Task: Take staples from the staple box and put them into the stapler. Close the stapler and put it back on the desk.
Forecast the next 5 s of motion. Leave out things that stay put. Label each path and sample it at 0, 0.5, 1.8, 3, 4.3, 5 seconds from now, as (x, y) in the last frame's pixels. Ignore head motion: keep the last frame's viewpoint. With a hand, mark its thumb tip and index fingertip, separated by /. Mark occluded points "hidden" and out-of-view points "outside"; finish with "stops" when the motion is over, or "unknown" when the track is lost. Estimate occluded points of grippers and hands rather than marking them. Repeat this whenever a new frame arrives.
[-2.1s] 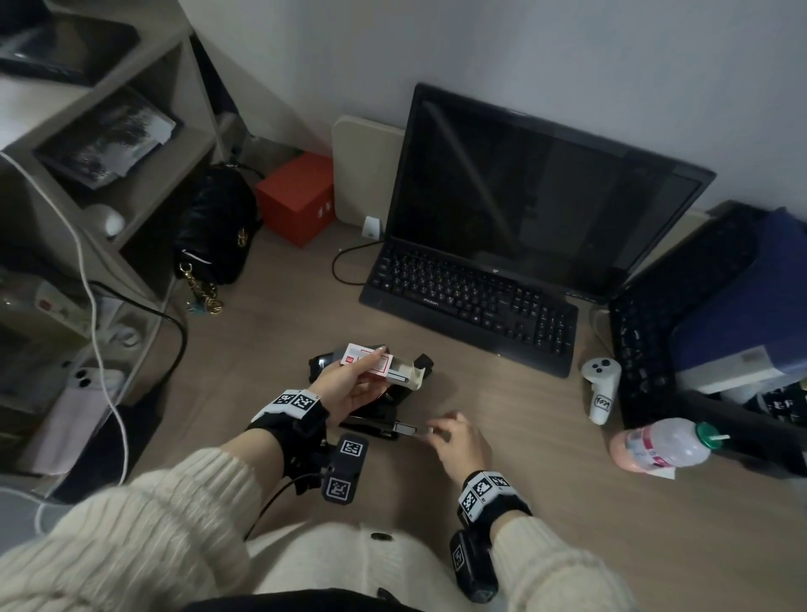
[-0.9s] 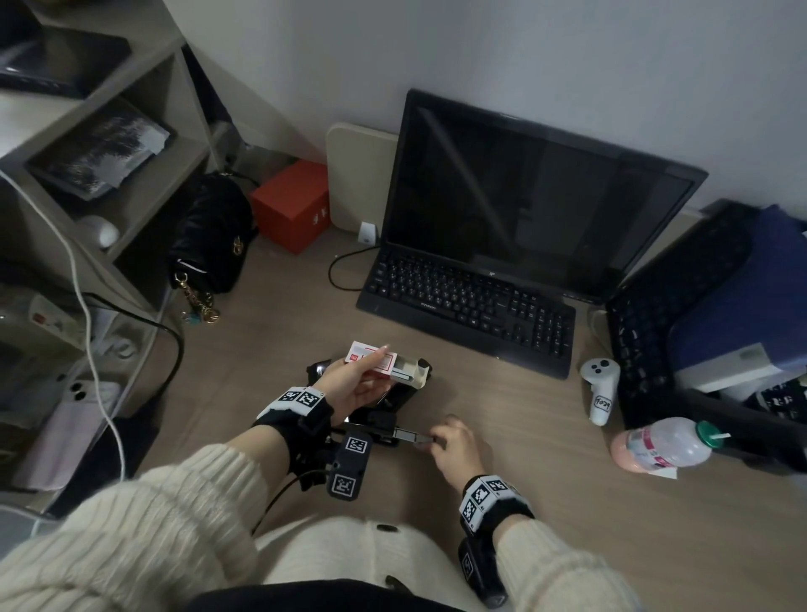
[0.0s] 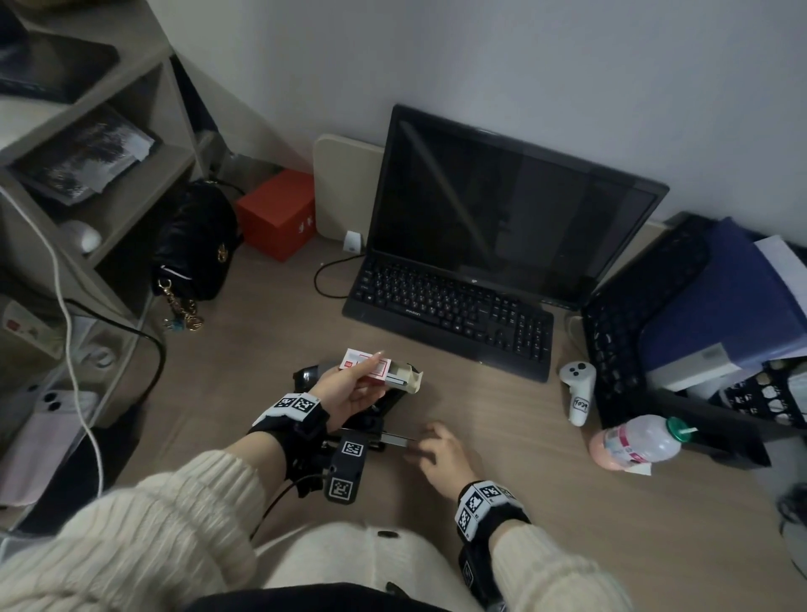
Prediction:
red and white staple box: (378, 368) (396, 380) (436, 401) (434, 412) stops
black stapler with slide-out tray: (371, 439) (371, 439) (371, 439) (368, 417) (406, 398) (402, 388)
left hand: (383, 355)/(384, 365) (402, 364)/(398, 378) (389, 356)/(387, 374) (373, 425)/(368, 408) (434, 391)/(420, 384) (431, 368)/(421, 367)
right hand: (406, 456)/(408, 460) (404, 410)/(429, 369) (437, 424)/(452, 399) (436, 409)/(425, 413) (431, 353)/(462, 328) (430, 347)/(448, 328)

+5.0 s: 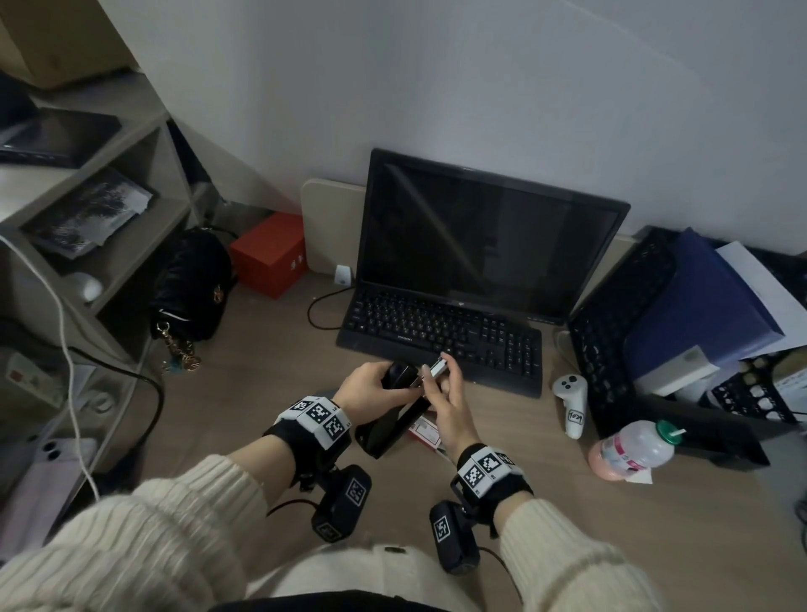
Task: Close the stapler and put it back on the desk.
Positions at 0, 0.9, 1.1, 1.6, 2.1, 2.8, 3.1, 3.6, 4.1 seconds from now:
black stapler with slide-out tray: (393, 408) (392, 397) (391, 392) (391, 385) (386, 386) (382, 385) (382, 380) (384, 382) (410, 358)
left hand: (422, 389)/(413, 389) (420, 368)/(406, 372) (419, 362)/(405, 372) (422, 349)/(404, 363) (416, 348)/(398, 366) (406, 347)/(392, 364) (405, 338)/(391, 355) (405, 345)/(393, 359) (424, 337)/(421, 340)
right hand: (419, 367)/(436, 349) (384, 423)/(413, 354) (358, 422)/(390, 363) (367, 414)/(401, 355) (391, 358)/(384, 358) (411, 349)/(371, 359) (398, 337)/(376, 349) (355, 424)/(386, 350) (386, 375)/(422, 331)

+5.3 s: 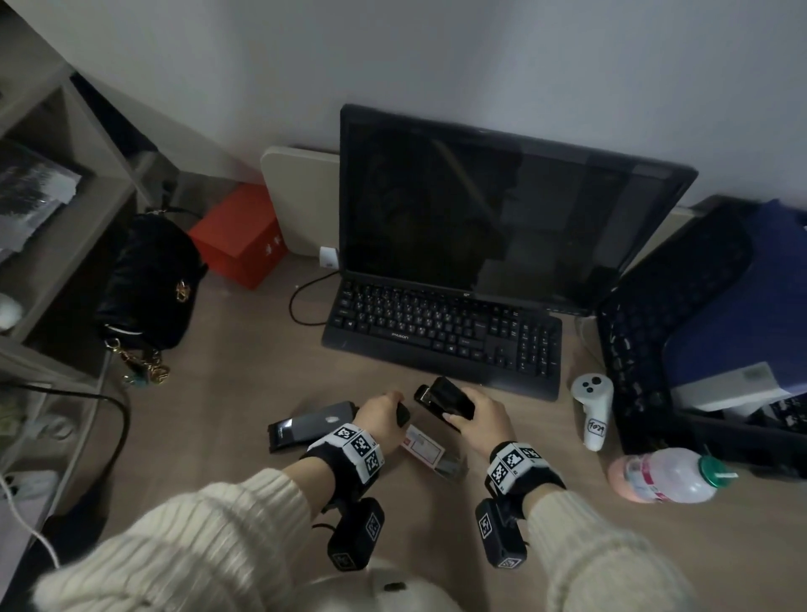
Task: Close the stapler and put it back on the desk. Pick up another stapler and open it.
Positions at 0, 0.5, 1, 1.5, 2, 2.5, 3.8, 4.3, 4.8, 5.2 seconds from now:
black stapler with slide-out tray: (444, 400) (447, 405) (456, 413) stops
slim black flip-open stapler: (397, 416) (399, 415) (396, 456) (388, 483) (383, 488) (370, 490) stops
left hand: (410, 414)/(401, 403) (400, 421)/(403, 392) (403, 459)/(407, 429) (381, 481)/(384, 458) (354, 489)/(357, 468) (319, 501)/(323, 465) (310, 483)/(288, 500) (300, 489)/(293, 475) (355, 456)/(322, 501) (348, 455)/(329, 494)
right hand: (444, 415)/(451, 394) (451, 405)/(464, 376) (434, 426)/(431, 425) (428, 465)/(429, 469) (434, 475)/(432, 476) (444, 484)/(448, 484) (427, 522)/(415, 473) (430, 513)/(415, 470) (420, 469)/(435, 443) (418, 463)/(436, 446)

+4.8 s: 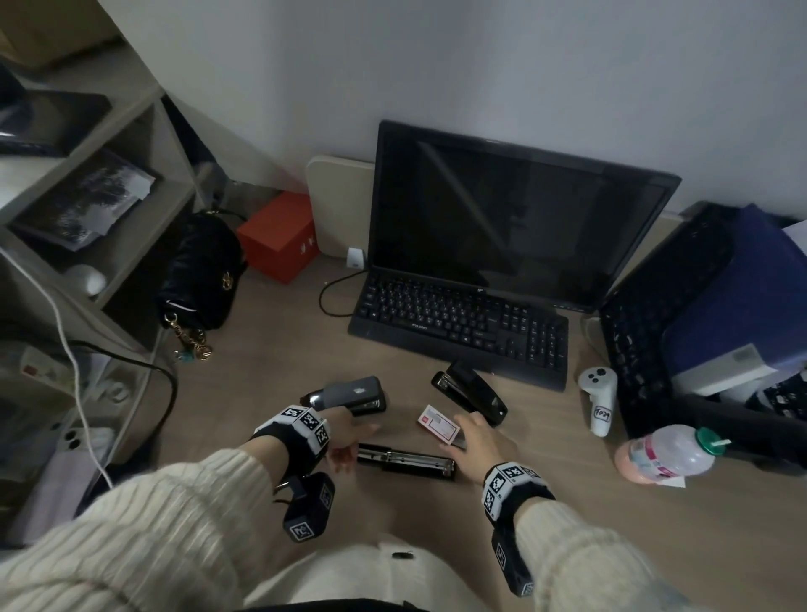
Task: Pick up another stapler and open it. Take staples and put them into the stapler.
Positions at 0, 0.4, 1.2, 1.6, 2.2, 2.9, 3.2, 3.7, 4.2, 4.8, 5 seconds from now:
red and white staple box: (441, 425) (437, 424) (390, 416) (379, 413) (378, 414) (378, 422) (379, 426) (385, 435) (391, 442) (373, 438) (367, 435)
left hand: (379, 425)/(350, 460) (373, 424)/(357, 455) (407, 399)/(407, 420) (394, 393)/(390, 406) (395, 394)/(394, 407) (395, 402)/(390, 414) (397, 402)/(390, 413) (403, 409)/(400, 423) (411, 415)/(413, 433) (382, 413)/(380, 428) (375, 410)/(373, 424)
right hand: (437, 444)/(451, 423) (435, 440)/(452, 427) (402, 428)/(401, 405) (421, 401)/(420, 405) (406, 418)/(414, 421) (410, 421)/(419, 428) (402, 427)/(410, 416) (408, 430)/(419, 429) (418, 422)/(427, 432) (441, 436)/(443, 443) (437, 454)/(439, 445)

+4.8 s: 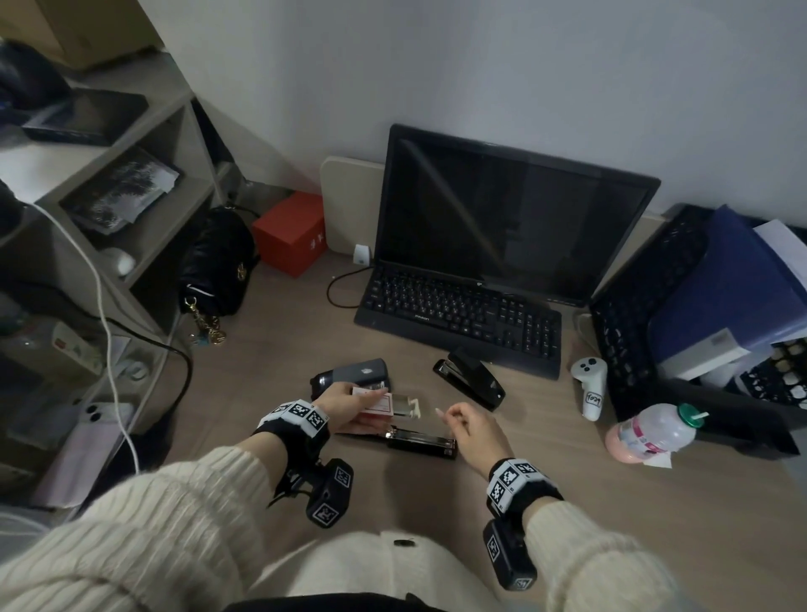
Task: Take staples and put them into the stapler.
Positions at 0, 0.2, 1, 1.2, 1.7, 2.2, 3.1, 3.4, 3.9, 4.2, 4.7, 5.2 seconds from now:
red and white staple box: (383, 404) (378, 403) (377, 395) (379, 394) (381, 393) (385, 391) (392, 392) (393, 392) (399, 398) (403, 405) (408, 409) (407, 412)
left hand: (389, 388)/(387, 404) (383, 386)/(380, 402) (383, 380)/(383, 394) (384, 379)/(382, 394) (386, 379)/(385, 392) (391, 377)/(388, 390) (404, 379)/(402, 391) (406, 379)/(400, 389) (411, 385)/(409, 399) (416, 393)/(409, 407) (420, 396)/(415, 409) (421, 398)/(418, 416)
right hand: (444, 412)/(445, 420) (440, 430)/(441, 424) (416, 434)/(420, 427) (417, 436)/(423, 430) (413, 437)/(419, 432) (417, 449)/(416, 442) (413, 400)/(415, 410) (411, 408)/(413, 410) (422, 419)/(417, 406) (424, 426)/(422, 418) (429, 429)/(428, 419) (425, 435)/(431, 428)

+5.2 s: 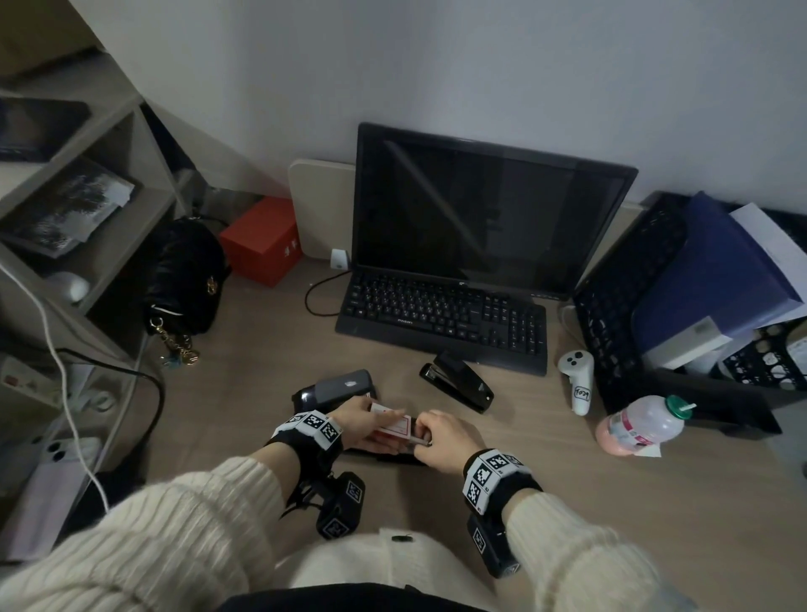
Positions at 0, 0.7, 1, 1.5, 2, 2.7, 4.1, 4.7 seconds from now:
red and white staple box: (395, 424) (391, 423) (389, 420) (381, 413) (375, 421) (378, 422) (382, 424) (394, 423)
left hand: (408, 409)/(406, 427) (405, 407)/(401, 421) (401, 406)/(397, 419) (383, 400)/(385, 408) (381, 408)/(376, 418) (382, 411)/(376, 420) (386, 410)/(382, 420) (402, 406)/(399, 417)
right hand: (415, 447)/(420, 439) (404, 447)/(412, 440) (409, 442)/(419, 434) (422, 431)/(432, 424) (419, 454)/(429, 442) (422, 451)/(429, 442) (424, 461)/(435, 455) (405, 433)/(408, 407)

